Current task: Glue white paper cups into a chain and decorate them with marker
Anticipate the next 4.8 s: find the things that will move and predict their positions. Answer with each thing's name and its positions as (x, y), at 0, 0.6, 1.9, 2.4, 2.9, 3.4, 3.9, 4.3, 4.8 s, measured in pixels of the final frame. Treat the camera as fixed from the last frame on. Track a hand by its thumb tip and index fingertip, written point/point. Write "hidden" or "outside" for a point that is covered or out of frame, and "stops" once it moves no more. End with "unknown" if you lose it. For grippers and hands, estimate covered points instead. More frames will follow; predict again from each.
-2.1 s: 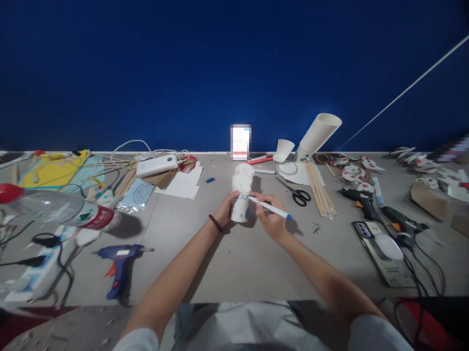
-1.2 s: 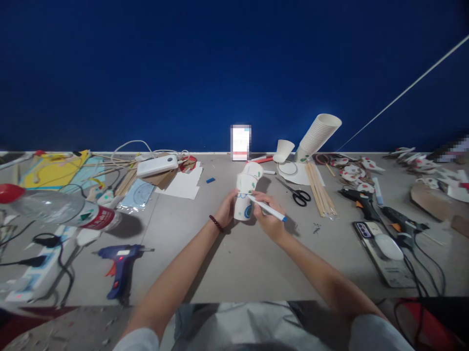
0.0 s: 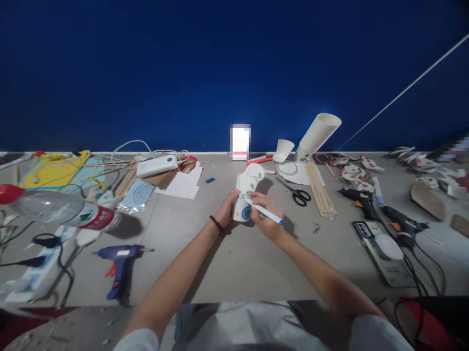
white marker with blue end: (266, 212) (266, 212) (267, 210) (266, 211) (267, 212) (267, 211) (269, 209) (269, 208) (275, 208)
right hand: (252, 206)/(251, 205) (253, 206)/(253, 206) (254, 203)/(253, 203) (253, 205)/(252, 204) (253, 206)/(252, 205) (254, 207)/(253, 206) (256, 204)/(255, 205) (257, 203)/(257, 204) (264, 203)/(265, 202)

